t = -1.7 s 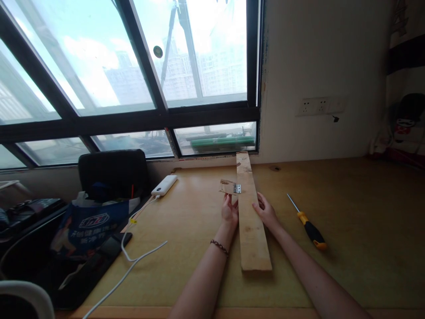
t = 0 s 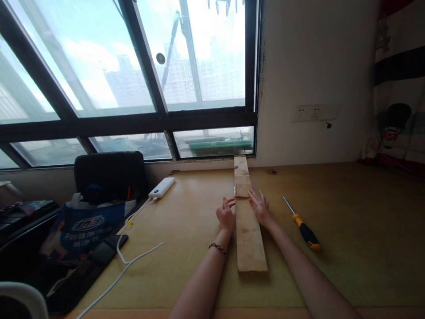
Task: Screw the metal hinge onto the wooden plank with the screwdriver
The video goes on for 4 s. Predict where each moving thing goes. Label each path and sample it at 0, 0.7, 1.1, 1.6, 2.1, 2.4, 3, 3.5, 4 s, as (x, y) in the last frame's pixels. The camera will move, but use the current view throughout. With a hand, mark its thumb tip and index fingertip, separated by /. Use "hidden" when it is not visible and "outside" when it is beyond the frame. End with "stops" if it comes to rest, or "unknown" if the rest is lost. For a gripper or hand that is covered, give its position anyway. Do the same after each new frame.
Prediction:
left hand: (225, 198)/(235, 198) (233, 198)/(241, 199) (240, 199)/(242, 193) (242, 201)/(240, 190) (228, 196)/(229, 192) (221, 197)/(225, 196) stops
right hand: (249, 200)/(247, 191) (253, 198)/(253, 187) (248, 200)/(250, 185) (245, 204)/(244, 188) (247, 203)/(253, 194) (247, 203)/(248, 200) (246, 204)/(246, 205) (246, 203)/(245, 204) (234, 207)/(231, 195)

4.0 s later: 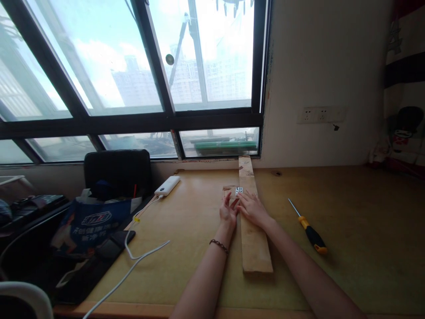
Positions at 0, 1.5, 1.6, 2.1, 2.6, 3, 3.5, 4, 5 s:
wooden plank with hinged block: (252, 221) (252, 215) (253, 215) (258, 220) (338, 212) (352, 181) (341, 168) (333, 168) (334, 167)
left hand: (226, 198)/(230, 193) (225, 199)/(230, 196) (227, 203)/(230, 199) (250, 226)/(252, 224) (328, 230)/(326, 222) (345, 202)/(346, 197) (357, 244)/(352, 221) (358, 237)/(346, 218) (334, 242)/(327, 215)
right hand: (239, 207)/(237, 195) (257, 211)/(255, 212) (255, 211)/(254, 212) (260, 213)/(257, 216) (330, 208)/(320, 206) (353, 188)/(347, 186) (347, 179)/(342, 178) (339, 179)/(334, 177) (323, 202)/(359, 199)

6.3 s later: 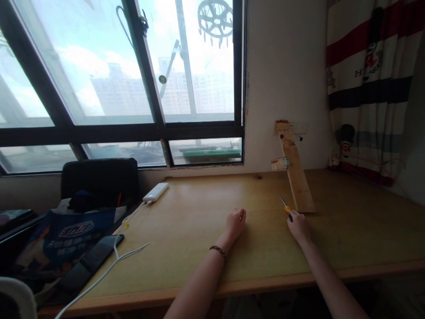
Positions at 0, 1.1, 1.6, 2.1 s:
left hand: (245, 211)/(245, 217) (241, 211)/(240, 220) (239, 209)/(241, 215) (241, 203)/(241, 198)

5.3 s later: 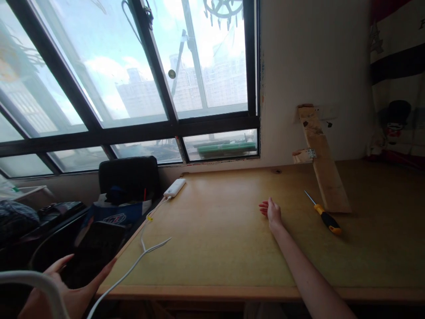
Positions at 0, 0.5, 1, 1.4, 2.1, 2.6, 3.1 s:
black smartphone: hidden hidden (107, 253) (114, 249) (126, 240) (130, 233) (126, 235)

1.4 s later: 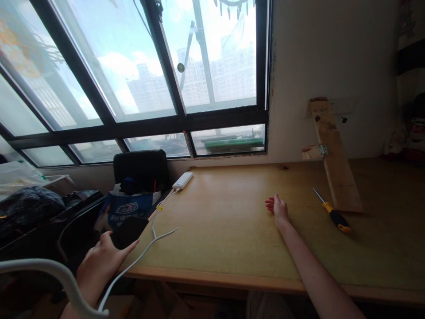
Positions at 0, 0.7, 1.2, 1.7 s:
black smartphone: (128, 233) (139, 226) (141, 220) (138, 222)
left hand: (135, 236)/(110, 234) (145, 229)/(126, 228) (151, 227)/(123, 217) (148, 227)/(121, 219)

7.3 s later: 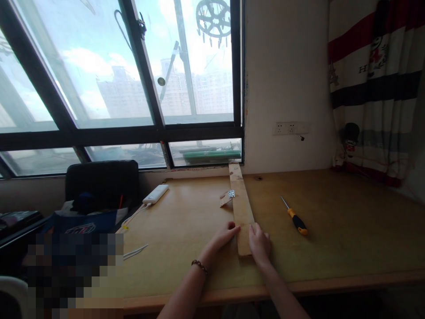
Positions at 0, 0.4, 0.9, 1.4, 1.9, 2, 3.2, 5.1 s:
yellow and black screwdriver: (295, 217) (295, 217) (293, 217) (295, 219) (294, 218) (294, 218) (247, 164) (241, 172)
left hand: (240, 228)/(239, 230) (234, 221)/(231, 231) (237, 222)/(233, 233) (240, 223)/(237, 234) (237, 220)/(234, 231) (236, 220)/(234, 230) (232, 198)/(237, 198) (232, 194)/(234, 193)
right hand: (252, 226)/(253, 225) (261, 230)/(262, 225) (295, 229)/(298, 221) (298, 231)/(299, 219) (296, 228)/(299, 219) (295, 228)/(299, 219) (248, 161)/(252, 160) (240, 166)/(244, 167)

